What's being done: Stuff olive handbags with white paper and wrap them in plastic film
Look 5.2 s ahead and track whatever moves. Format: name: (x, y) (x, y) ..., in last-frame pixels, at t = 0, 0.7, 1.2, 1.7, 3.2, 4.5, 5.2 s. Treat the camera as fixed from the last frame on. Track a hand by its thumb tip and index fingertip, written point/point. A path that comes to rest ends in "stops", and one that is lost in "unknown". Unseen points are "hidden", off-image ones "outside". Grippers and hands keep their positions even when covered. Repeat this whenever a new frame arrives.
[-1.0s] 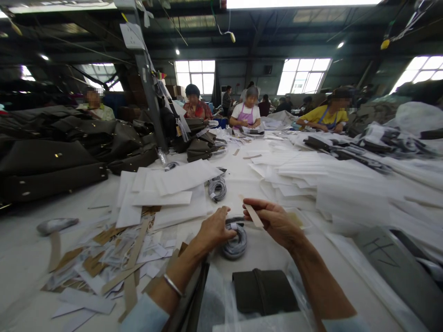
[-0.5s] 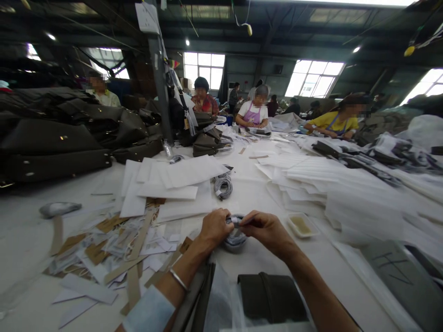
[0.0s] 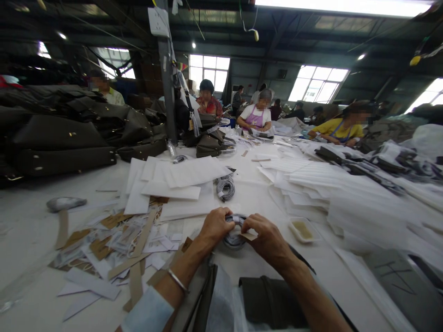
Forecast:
coiled plastic-wrapped strap: (234, 233) (236, 235) (232, 240) (236, 242) (250, 242) (249, 228) (247, 232)
small white paper strip: (246, 235) (244, 228) (239, 235) (243, 234) (245, 236) (248, 233) (242, 227)
left hand: (232, 223)/(234, 218) (233, 206)/(236, 225) unknown
right hand: (244, 230)/(243, 233) (243, 224)/(242, 228) (244, 229)/(235, 233) (245, 228)/(234, 231) (243, 233)/(247, 234) (249, 231)/(253, 232) (246, 229)/(243, 234)

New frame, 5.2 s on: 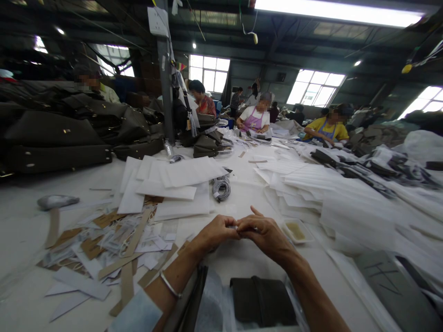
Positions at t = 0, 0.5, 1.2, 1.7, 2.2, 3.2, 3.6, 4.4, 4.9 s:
coiled plastic-wrapped strap: (241, 232) (239, 235) (236, 235) (235, 239) (234, 233) (244, 223) (243, 222) (251, 226) (243, 223)
left hand: (242, 239)/(245, 234) (239, 237)/(246, 233) (237, 237)/(244, 232) (236, 238)/(244, 234) (238, 232)/(241, 228) (240, 230)/(241, 224) (239, 230)/(240, 223) (243, 235)/(246, 227) (242, 235)/(247, 229)
right hand: (240, 230)/(237, 235) (243, 231)/(233, 222) (245, 231)/(233, 225) (242, 234)/(234, 238) (239, 223)/(232, 216) outside outside (254, 247)/(266, 241) (241, 229)/(254, 235)

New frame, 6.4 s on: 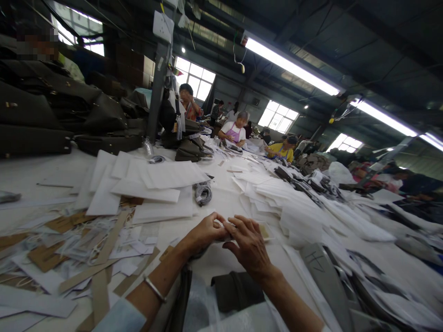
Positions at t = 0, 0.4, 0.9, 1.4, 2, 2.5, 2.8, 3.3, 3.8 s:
coiled plastic-wrapped strap: (227, 235) (222, 238) (219, 240) stops
left hand: (230, 232)/(226, 224) (212, 208)/(210, 208) (208, 220)/(207, 220) (198, 228)/(201, 230) stops
right hand: (224, 241)/(223, 224) (237, 224)/(240, 203) (226, 235)/(221, 221) stops

